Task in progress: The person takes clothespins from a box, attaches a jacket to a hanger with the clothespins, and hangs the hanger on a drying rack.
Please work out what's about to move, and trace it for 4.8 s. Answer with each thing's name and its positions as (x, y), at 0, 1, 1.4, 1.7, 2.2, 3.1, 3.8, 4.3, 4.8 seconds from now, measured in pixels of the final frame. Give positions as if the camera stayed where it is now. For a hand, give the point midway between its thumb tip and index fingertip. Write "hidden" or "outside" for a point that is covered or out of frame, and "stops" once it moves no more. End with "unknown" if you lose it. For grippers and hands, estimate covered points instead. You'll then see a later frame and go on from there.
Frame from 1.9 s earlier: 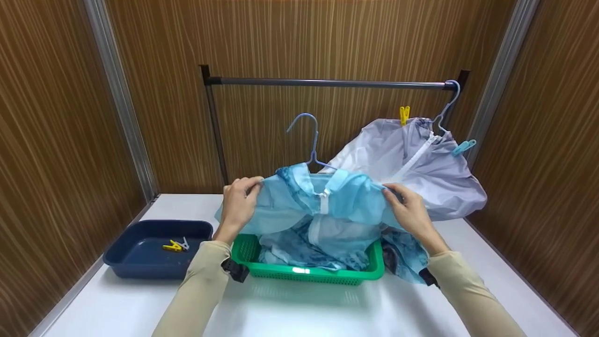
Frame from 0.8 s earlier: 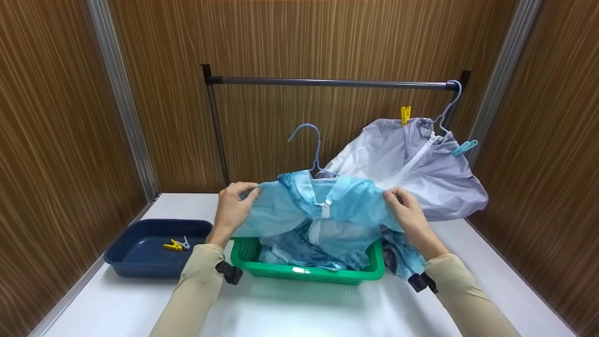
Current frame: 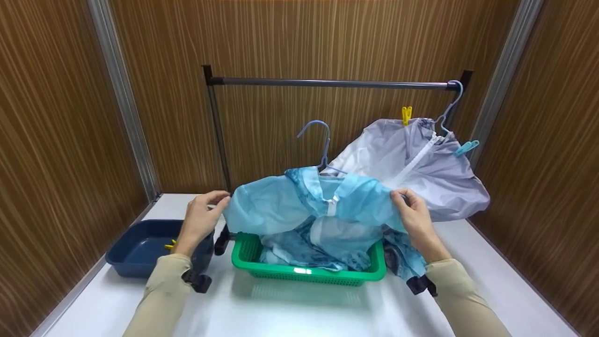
yellow clothespin: (171, 245) hidden hidden hidden hidden hidden hidden hidden (174, 231)
left hand: (235, 194) (195, 238) (192, 240) (194, 242) (190, 246) (185, 250) (181, 248) (178, 237) (182, 226)

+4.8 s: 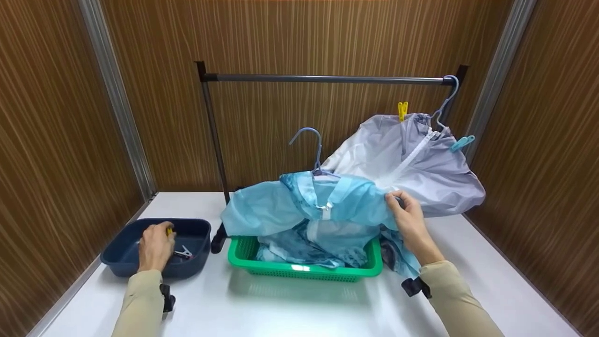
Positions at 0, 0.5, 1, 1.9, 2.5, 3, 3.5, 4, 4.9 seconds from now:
yellow clothespin: (170, 231) (176, 220) (190, 210) (232, 186) (258, 176) (281, 172) (313, 175) (336, 180) (365, 183)
left hand: (179, 225) (184, 211) (195, 199) (237, 181) (261, 174) (284, 170) (317, 172) (342, 176) (366, 179)

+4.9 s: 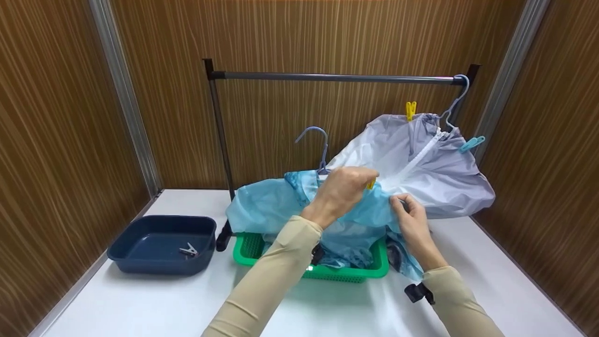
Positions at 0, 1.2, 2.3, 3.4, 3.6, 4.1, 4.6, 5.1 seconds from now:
left hand: (372, 179) (373, 183) (323, 198) (234, 215) (223, 215) (204, 233) (193, 244) (199, 243)

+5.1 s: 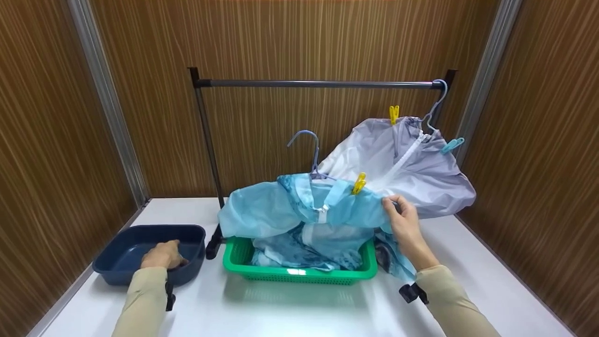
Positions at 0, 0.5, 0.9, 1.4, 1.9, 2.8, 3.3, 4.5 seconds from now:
gray clothespin: (182, 259) hidden hidden hidden (167, 233) (170, 227) (182, 219) (215, 194)
left hand: (188, 252) (186, 252) (180, 253) (174, 251) (178, 237) (178, 220) (190, 214) (218, 189)

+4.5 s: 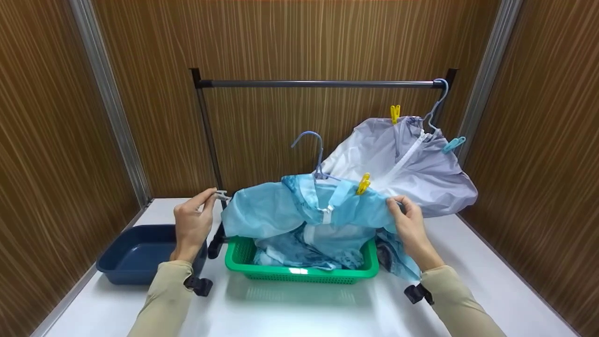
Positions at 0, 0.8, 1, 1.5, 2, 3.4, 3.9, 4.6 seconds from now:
light blue jacket: (317, 222) (318, 222) (318, 221) (316, 222) (316, 224) (320, 218) (321, 216) (327, 199)
blue clothes hanger: (319, 173) (319, 173) (319, 173) (318, 174) (318, 175) (326, 164) (329, 163) (350, 140)
yellow clothespin: (363, 183) (364, 184) (364, 184) (363, 185) (363, 186) (370, 179) (373, 179) (388, 164)
gray clothespin: (221, 196) (256, 177) (267, 175) (278, 177) (281, 180) (291, 168) (293, 167) (314, 139)
left hand: (222, 190) (260, 173) (268, 170) (279, 169) (284, 175) (273, 184) (267, 203) (258, 240)
right hand: (392, 199) (391, 199) (391, 200) (391, 200) (392, 201) (397, 198) (399, 196) (411, 186)

